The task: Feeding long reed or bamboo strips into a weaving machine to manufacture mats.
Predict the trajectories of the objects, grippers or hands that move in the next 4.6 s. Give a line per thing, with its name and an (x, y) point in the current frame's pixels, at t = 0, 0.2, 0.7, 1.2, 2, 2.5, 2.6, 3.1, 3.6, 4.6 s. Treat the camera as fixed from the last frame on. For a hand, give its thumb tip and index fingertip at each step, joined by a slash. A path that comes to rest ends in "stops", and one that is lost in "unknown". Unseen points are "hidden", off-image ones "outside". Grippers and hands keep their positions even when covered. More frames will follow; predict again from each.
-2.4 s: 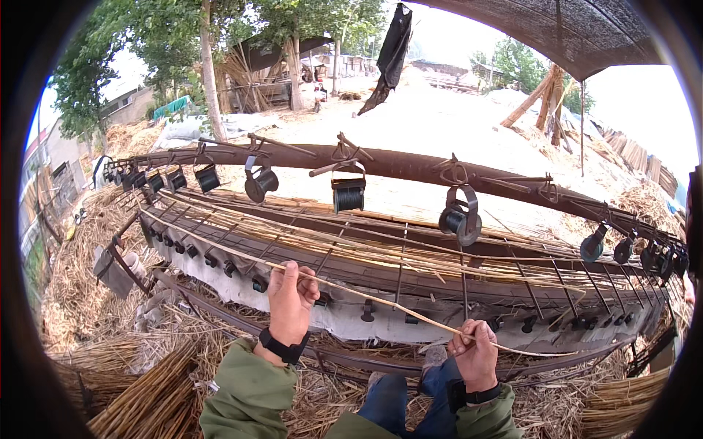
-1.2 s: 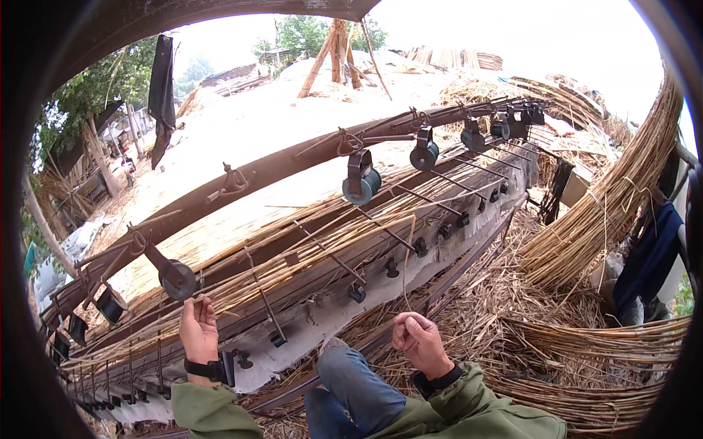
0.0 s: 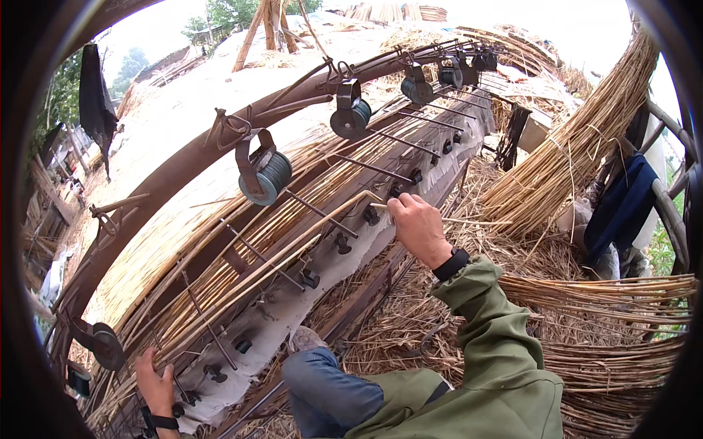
long thin reed: (264, 274) (275, 247) (228, 222) (239, 223) (187, 282) hidden hidden hidden hidden hidden
left hand: (168, 375)/(153, 352) (160, 356)/(152, 346) (166, 341)/(143, 320) (166, 341)/(145, 321) (171, 334)/(147, 323) (184, 386)/(168, 386) (228, 405)/(211, 401) (307, 426)/(299, 417) (328, 418)/(321, 412) (299, 436)/(303, 433)
right hand: (397, 214)/(396, 209) (394, 182)/(389, 175) (347, 176)/(338, 160) (343, 167)/(338, 165) (364, 194)/(359, 188) (300, 393)/(288, 382) (295, 391)/(285, 382) (291, 371)/(286, 366) (282, 374)/(280, 368) (274, 376)/(281, 378)

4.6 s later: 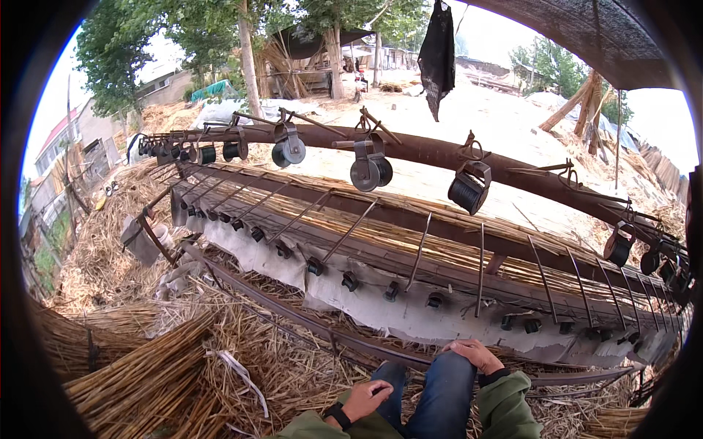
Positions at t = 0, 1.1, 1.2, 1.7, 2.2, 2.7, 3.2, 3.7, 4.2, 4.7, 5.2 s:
long yellow reed: hidden hidden hidden hidden hidden hidden hidden (171, 426) (171, 397) (245, 328) (355, 382)
left hand: (390, 390)/(390, 391) (207, 437)/(207, 438) (203, 437)/(204, 438) outside outside outside outside outside outside (213, 387)/(214, 384) (300, 400)/(305, 401)
right hand: (454, 346)/(447, 352) (467, 340)/(457, 348) (468, 340)/(457, 349) (466, 332)/(454, 344) (481, 329)/(469, 338) (484, 332)/(471, 340) (490, 333)/(476, 339) (481, 334)/(470, 342) (479, 333)/(467, 343) (438, 356)/(444, 342) (360, 380)/(366, 375)

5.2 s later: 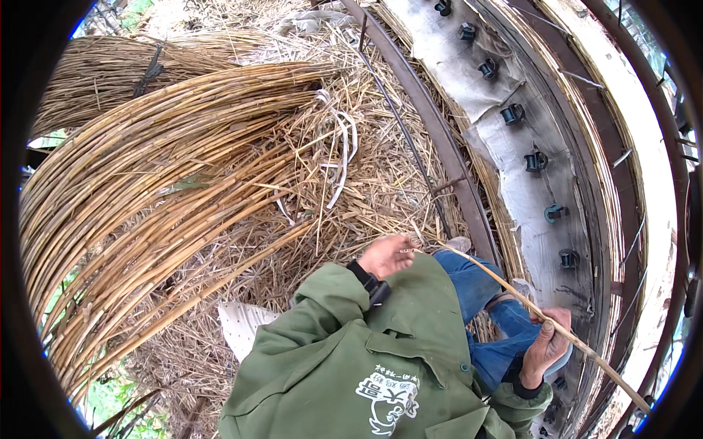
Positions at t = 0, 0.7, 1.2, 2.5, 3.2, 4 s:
long yellow reed: (534, 309) (595, 406) (563, 411) (602, 417) hidden hidden
pale reed strip: hidden hidden hidden hidden (599, 305) (630, 364)
left hand: (404, 236)/(408, 240) (385, 166)/(400, 172) (539, 222)/(548, 234) (560, 263)/(553, 268) (578, 329)/(582, 325) (519, 264)/(515, 260)
right hand: (551, 322)/(546, 311) (595, 393)/(592, 382) (564, 426)/(564, 419) (604, 419)/(602, 417) (595, 347)/(612, 340) (624, 363)/(624, 360)

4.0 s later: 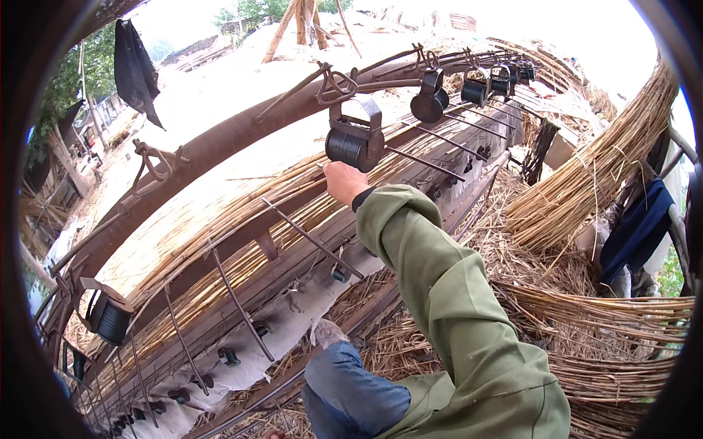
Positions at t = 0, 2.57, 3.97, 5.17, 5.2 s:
pale reed strip: (330, 168) hidden (146, 329) stops
pair of long pale reeds: hidden hidden (330, 391) outside outside
right hand: (334, 176)/(333, 175) (305, 233)/(312, 230) (347, 367)/(341, 366) (430, 299)/(420, 306) (432, 297)/(422, 304)

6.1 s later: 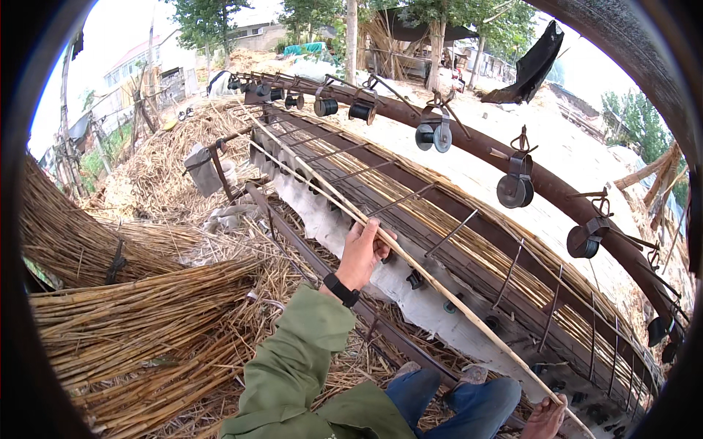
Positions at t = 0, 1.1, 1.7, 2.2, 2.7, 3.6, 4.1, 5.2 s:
pair of long pale reeds: (412, 262) (426, 250) (425, 262) (425, 261) (548, 348) (581, 324) (583, 308) hidden
left hand: (374, 220)/(378, 228) (379, 187)/(383, 196) (378, 201)/(383, 212) (370, 197)/(380, 205) (392, 176)/(398, 183) (410, 194)/(407, 186) (427, 189)/(426, 190) (470, 399)/(474, 395)
right hand: (565, 404)/(556, 396) (567, 419)/(560, 400) (565, 432)/(562, 418) (574, 436)/(572, 424) (606, 417)/(605, 413) (629, 359)/(626, 357) (622, 333)/(615, 334) (478, 408)/(499, 395)

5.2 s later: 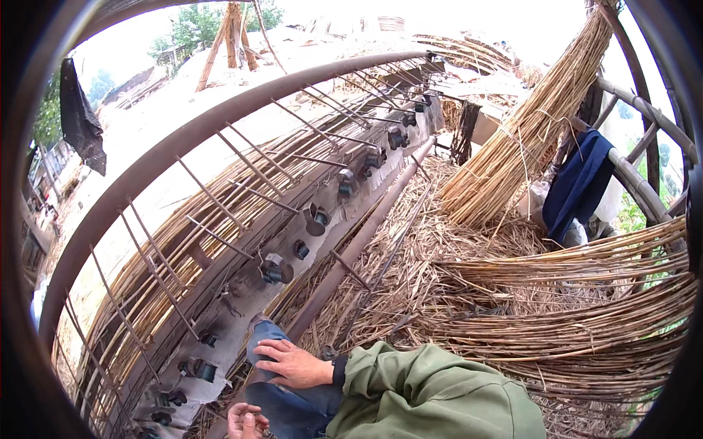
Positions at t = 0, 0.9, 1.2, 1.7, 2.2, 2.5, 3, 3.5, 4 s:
left hand: (249, 416)/(247, 408) (277, 407)/(280, 398) (273, 412)/(278, 404) outside unknown
right hand: (277, 381)/(260, 364) (252, 357)/(246, 351) (253, 359)/(252, 349) (238, 353)/(249, 353) (241, 352)/(251, 349) (243, 341)/(252, 339) (243, 330)/(253, 328) (248, 324)/(256, 325) outside

